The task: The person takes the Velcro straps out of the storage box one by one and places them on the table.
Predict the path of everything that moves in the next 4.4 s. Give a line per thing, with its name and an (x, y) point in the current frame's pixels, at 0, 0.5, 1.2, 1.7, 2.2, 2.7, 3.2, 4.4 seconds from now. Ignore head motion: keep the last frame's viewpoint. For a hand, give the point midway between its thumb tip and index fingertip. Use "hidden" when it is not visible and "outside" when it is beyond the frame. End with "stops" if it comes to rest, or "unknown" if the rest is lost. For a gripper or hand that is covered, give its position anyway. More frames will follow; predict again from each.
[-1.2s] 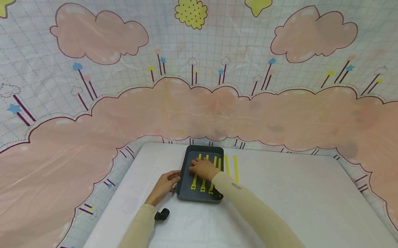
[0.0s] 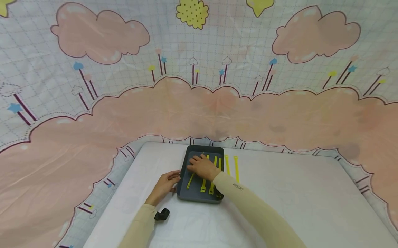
yellow Velcro strap: (194, 174) (195, 171) (195, 163) (197, 157) (203, 157) (207, 157) (215, 155) (238, 162)
right hand: (186, 170) (188, 167) (191, 164) (192, 157) (197, 153) (203, 152) (211, 151) (234, 158)

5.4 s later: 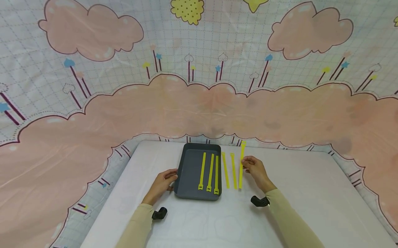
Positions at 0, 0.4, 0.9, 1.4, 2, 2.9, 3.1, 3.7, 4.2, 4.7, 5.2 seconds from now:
right hand: (238, 160) (238, 163) (238, 165) (239, 166) (238, 167) (239, 166) (239, 166) (235, 162) (232, 161) (226, 160) (217, 160)

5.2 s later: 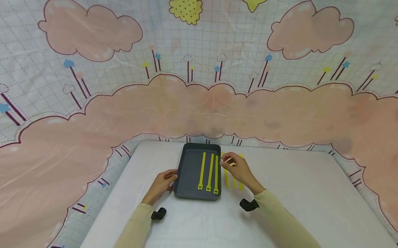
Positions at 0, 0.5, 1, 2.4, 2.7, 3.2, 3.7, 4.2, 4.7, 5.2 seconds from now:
right hand: (217, 161) (207, 165) (201, 170) (194, 172) (194, 171) (195, 171) (194, 172) (194, 173) stops

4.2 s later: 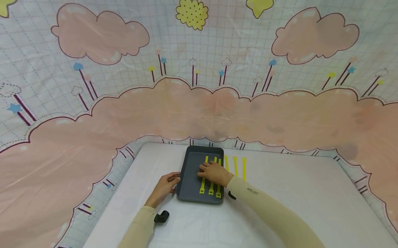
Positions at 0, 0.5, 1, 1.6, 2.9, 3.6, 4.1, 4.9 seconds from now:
yellow Velcro strap: (205, 175) (204, 177) (203, 176) (197, 173) (213, 160) (219, 166) (226, 167) (240, 168)
right hand: (197, 176) (197, 176) (197, 177) (193, 170) (206, 159) (213, 161) (222, 159) (237, 161)

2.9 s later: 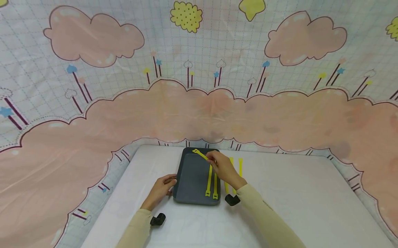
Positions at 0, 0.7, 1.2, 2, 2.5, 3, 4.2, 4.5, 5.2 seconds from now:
yellow Velcro strap: (210, 161) (216, 166) (223, 168) (236, 168) (242, 171) (248, 173) (250, 176) stops
right hand: (203, 160) (210, 161) (218, 160) (233, 161) (239, 166) (244, 168) (247, 172) stops

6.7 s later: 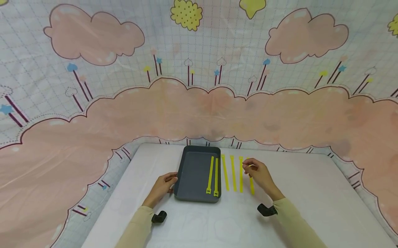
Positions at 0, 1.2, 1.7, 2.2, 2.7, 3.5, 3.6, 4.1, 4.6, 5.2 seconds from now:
right hand: (238, 165) (218, 168) (212, 171) (206, 175) (203, 178) (201, 177) (201, 177) (202, 174) stops

